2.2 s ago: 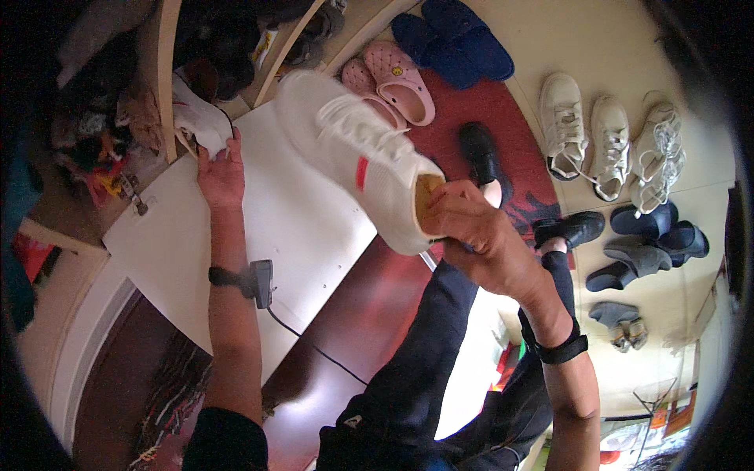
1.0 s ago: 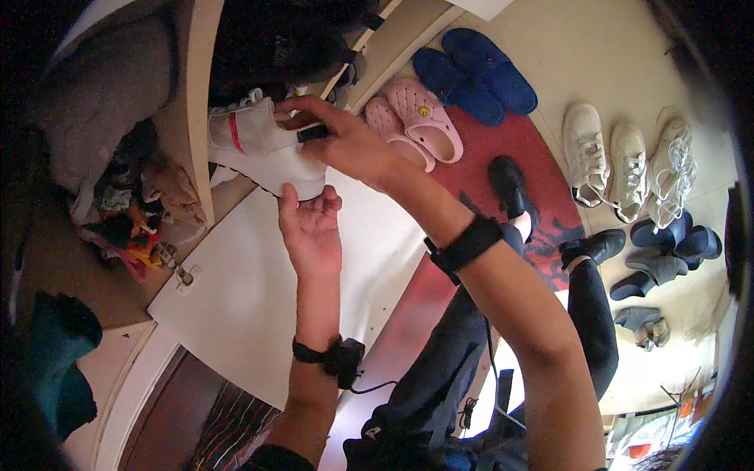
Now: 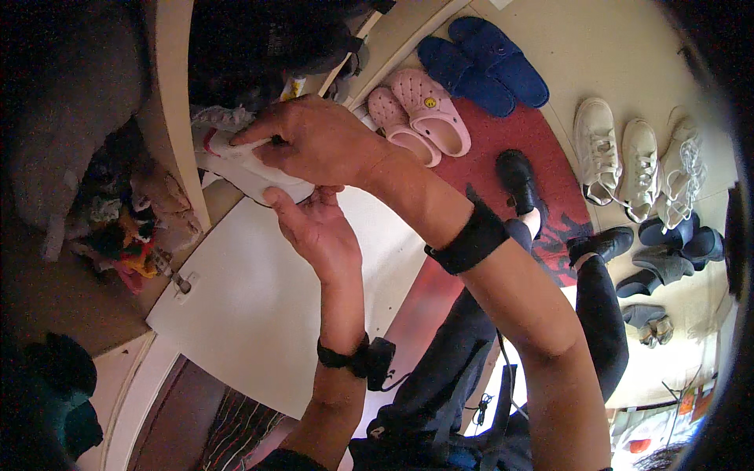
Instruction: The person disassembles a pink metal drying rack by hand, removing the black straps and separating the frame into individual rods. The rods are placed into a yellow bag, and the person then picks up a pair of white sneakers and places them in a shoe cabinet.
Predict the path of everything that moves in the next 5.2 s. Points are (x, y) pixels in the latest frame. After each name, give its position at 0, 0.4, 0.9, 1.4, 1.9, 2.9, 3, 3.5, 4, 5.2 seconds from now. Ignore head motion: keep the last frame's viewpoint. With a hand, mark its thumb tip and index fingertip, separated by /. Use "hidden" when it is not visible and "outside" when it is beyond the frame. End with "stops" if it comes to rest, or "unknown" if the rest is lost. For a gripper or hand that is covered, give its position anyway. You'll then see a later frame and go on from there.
white sneaker with red stripe: (242, 159) (247, 151) (241, 134) (219, 101) (264, 113) (264, 113) (264, 113) hidden hidden hidden
white shoe cabinet door: (271, 300) (271, 300) (271, 300) (271, 300) (271, 300) (354, 289) (369, 288) (345, 108) stops
pair of white sneakers with black heels: (619, 159) (619, 159) (619, 159) (619, 159) (619, 159) (619, 159) (619, 159) (619, 159) (619, 159) (563, 281)
pair of white mesh sneakers: (682, 168) (682, 168) (682, 168) (682, 168) (682, 168) (682, 168) (682, 168) (682, 168) (682, 168) (634, 392)
left hand: (264, 192)/(282, 158) (271, 190)/(288, 177) (243, 197)/(257, 162) (203, 133)/(218, 119) (365, 338)/(374, 332) (409, 437)/(400, 414) (438, 448)/(428, 417) (603, 244)/(609, 229) (608, 219)/(625, 198) (544, 367)/(533, 316)
right hand: (266, 152)/(237, 144) (282, 151)/(259, 139) (252, 147)/(231, 144) (424, 206)/(422, 169) (616, 350)/(612, 339) (595, 391)/(599, 387) (599, 374)/(601, 370) (645, 258)/(641, 246) (630, 227)/(638, 209) (599, 409)/(608, 400)

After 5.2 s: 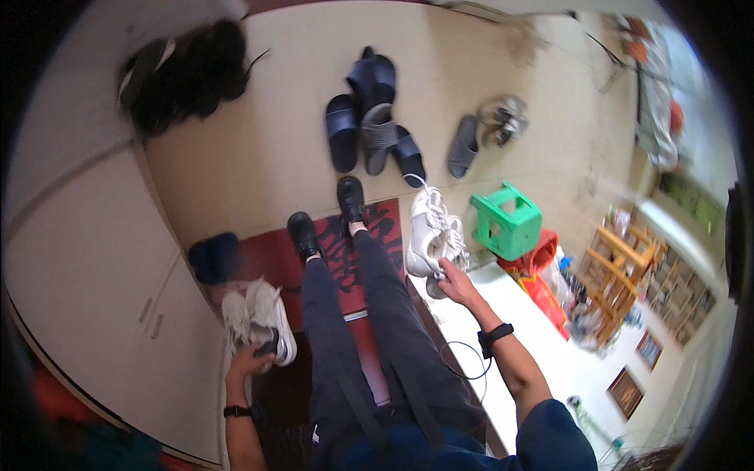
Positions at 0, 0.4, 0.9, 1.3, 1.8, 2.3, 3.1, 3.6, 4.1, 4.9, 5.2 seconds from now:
pair of white sneakers with black heels: (259, 320) (239, 398) (269, 385) (490, 305) (641, 64) (641, 58) (662, 115) (679, 141) (693, 191) (685, 203) (685, 203)
pair of white mesh sneakers: (434, 235) (496, 356) (517, 385) (597, 344) hidden hidden (650, 236) hidden hidden hidden hidden
left hand: (272, 358)/(261, 347) (258, 438)/(243, 424) (301, 464)/(277, 435) (555, 393)/(556, 334) (691, 100)/(669, 73) (666, 77)/(648, 71) (674, 125)/(667, 119) (684, 150)/(681, 143) (695, 191)/(696, 192) (686, 204)/(685, 201) (687, 203)/(685, 200)
right hand: (440, 283)/(439, 268) (485, 379)/(487, 361) (521, 393)/(515, 383) (582, 371)/(584, 371) (599, 346)/(576, 348) (630, 285)/(616, 286) (657, 235)/(649, 239) (671, 223)/(663, 227) (662, 224)/(657, 226) (666, 223)/(663, 223) (667, 223)/(663, 223)

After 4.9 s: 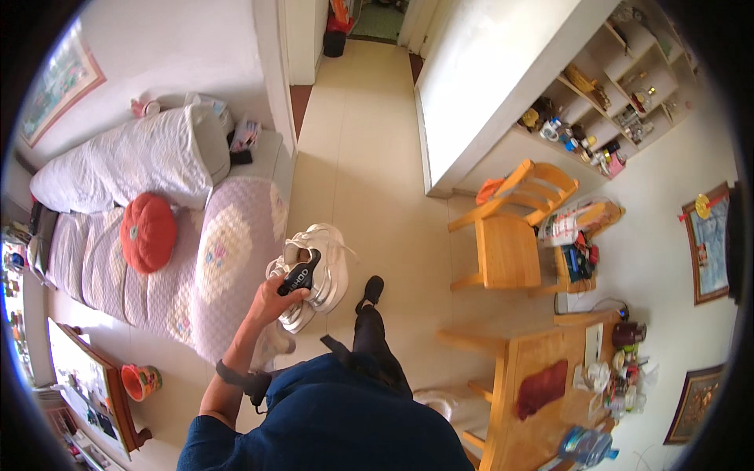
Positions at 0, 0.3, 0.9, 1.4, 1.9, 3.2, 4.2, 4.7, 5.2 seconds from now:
pair of white sneakers with black heels: (311, 273) (337, 155) (342, 52) (344, 57) (339, 53) (340, 77) (335, 64) stops
pair of white mesh sneakers: hidden hidden (437, 58) (448, 48) (426, 40) (412, 34) (376, 30) (335, 67) (329, 68)
left hand: (305, 292)/(296, 288) (333, 147)/(320, 163) (341, 46)/(335, 54) (338, 45)/(337, 55) (348, 54)/(343, 53) (328, 74)/(328, 75) (364, 56)/(370, 62) (315, 93)/(314, 96) (310, 93)/(310, 95)
right hand: (418, 406)/(420, 406) (445, 301)/(444, 308) (464, 85)/(455, 90) (469, 71)/(462, 78) (442, 61)/(443, 67) (426, 53)/(428, 61) (369, 56)/(367, 55) (395, 61)/(392, 62) (410, 77)/(408, 77)

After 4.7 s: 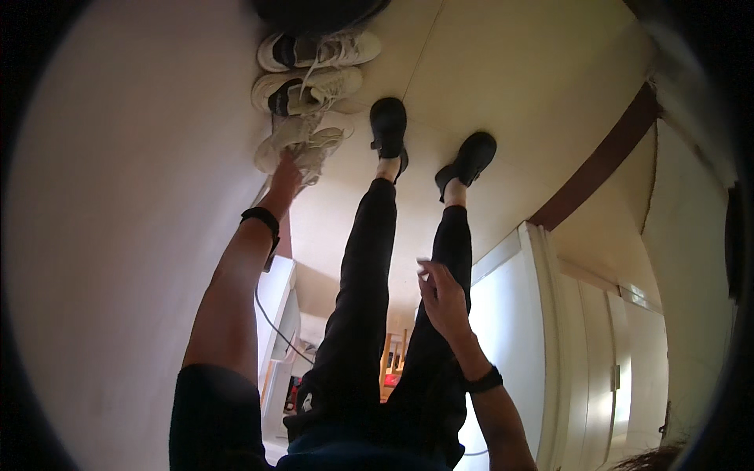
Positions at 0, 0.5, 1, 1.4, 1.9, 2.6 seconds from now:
pair of white mesh sneakers: (304, 144) (293, 144) (306, 135) (304, 131) (303, 131) (270, 195)
left hand: (291, 190)/(294, 175) (284, 174)/(288, 160) (271, 161)/(281, 151) (266, 156)/(276, 146) (296, 158)/(301, 145) (358, 368)/(357, 357)
right hand: (422, 281)/(421, 265) (430, 326)/(427, 320) (433, 321)/(430, 315) (432, 316)/(429, 311) (438, 308)/(436, 302) (532, 327)/(527, 316)

